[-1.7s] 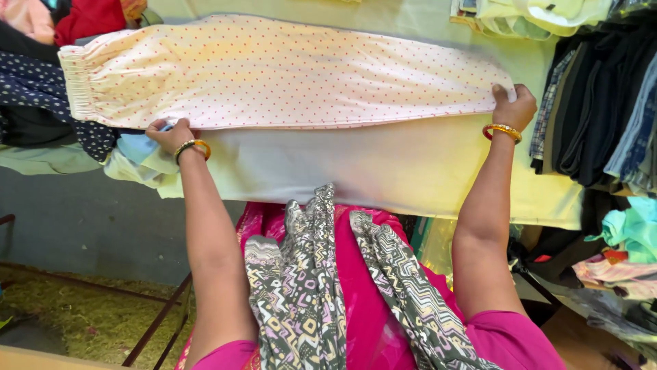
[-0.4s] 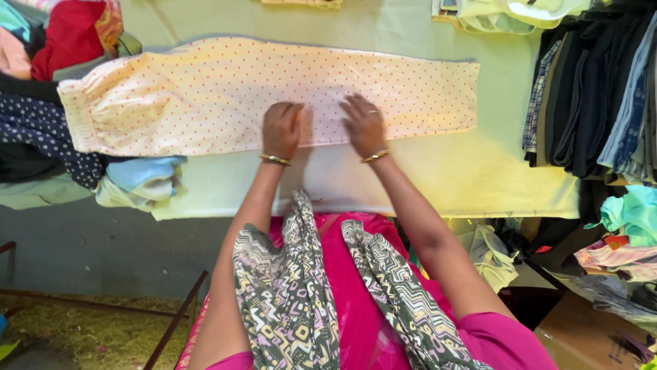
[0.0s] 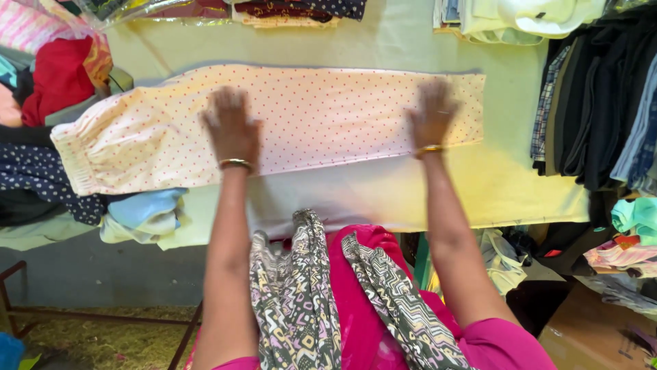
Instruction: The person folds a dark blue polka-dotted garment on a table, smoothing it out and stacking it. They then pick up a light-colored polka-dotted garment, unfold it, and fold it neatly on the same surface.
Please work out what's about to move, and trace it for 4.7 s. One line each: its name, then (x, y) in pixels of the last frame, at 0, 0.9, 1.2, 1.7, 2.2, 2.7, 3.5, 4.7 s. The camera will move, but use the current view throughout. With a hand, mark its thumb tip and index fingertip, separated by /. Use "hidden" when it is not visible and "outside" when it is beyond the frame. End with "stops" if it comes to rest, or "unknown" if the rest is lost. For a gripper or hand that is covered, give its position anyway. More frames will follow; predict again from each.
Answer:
pale pink polka-dotted pants: (275, 120) (275, 120) (275, 120) (270, 115) (356, 130) (305, 138) (286, 135) (271, 135)
left hand: (260, 121)/(240, 90) (209, 99)/(179, 74) (208, 94)/(179, 70) (263, 124)/(236, 98) (364, 167)/(356, 133) (303, 135)/(324, 127) (242, 152)/(234, 128) (218, 141)/(199, 114)
right hand: (406, 111)/(426, 83) (437, 97)/(464, 78) (436, 95)/(464, 76) (449, 109)/(471, 100) (548, 124)/(568, 127) (362, 147)/(371, 123) (330, 157)/(338, 132) (351, 128)/(370, 101)

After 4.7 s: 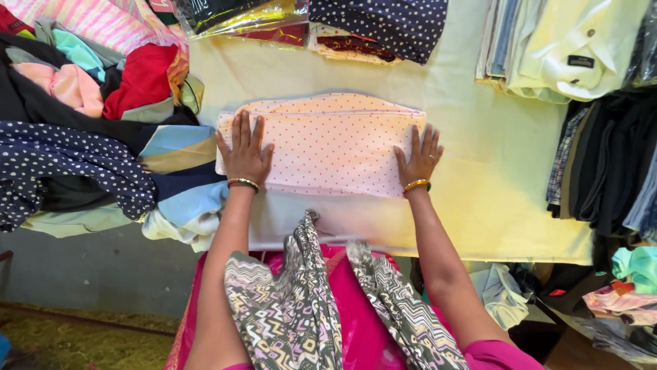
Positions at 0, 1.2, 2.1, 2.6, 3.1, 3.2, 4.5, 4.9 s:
pale pink polka-dotted pants: (323, 145) (384, 165) (386, 160) (386, 160) (386, 160) (386, 160) (342, 165) (351, 177)
left hand: (272, 144)/(259, 116) (313, 162)/(317, 147) (362, 163)/(363, 144) (341, 157)/(334, 129) (341, 155)/(334, 126) (340, 156)/(334, 131) (303, 182)/(294, 173) (327, 180)/(314, 162)
right hand: (395, 148)/(417, 125) (405, 182)/(423, 159) (390, 174)/(404, 148) (438, 167)/(460, 147) (442, 166)/(468, 150) (447, 169)/(478, 154) (320, 142)/(288, 135) (353, 148)/(339, 142)

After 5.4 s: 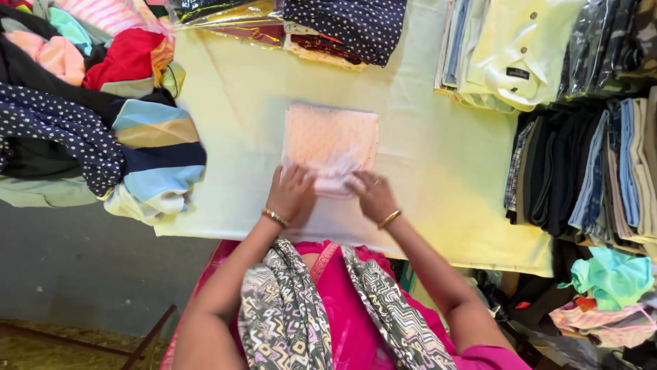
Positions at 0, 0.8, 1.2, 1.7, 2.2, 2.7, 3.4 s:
pale pink polka-dotted pants: (330, 148) (330, 149) (330, 149) (330, 149) (330, 149) (327, 149) (370, 76)
left hand: (307, 185)/(314, 173) (323, 145)/(322, 120) (294, 106)/(289, 93) (334, 139)/(328, 113) (324, 135)/(316, 107) (301, 164)/(272, 144) (333, 103)/(320, 56)
right hand: (365, 196)/(347, 179) (348, 140)/(365, 116) (328, 138)/(339, 112) (333, 144)/(344, 117) (340, 141)/(355, 115) (348, 168)/(372, 153) (395, 112)/(417, 79)

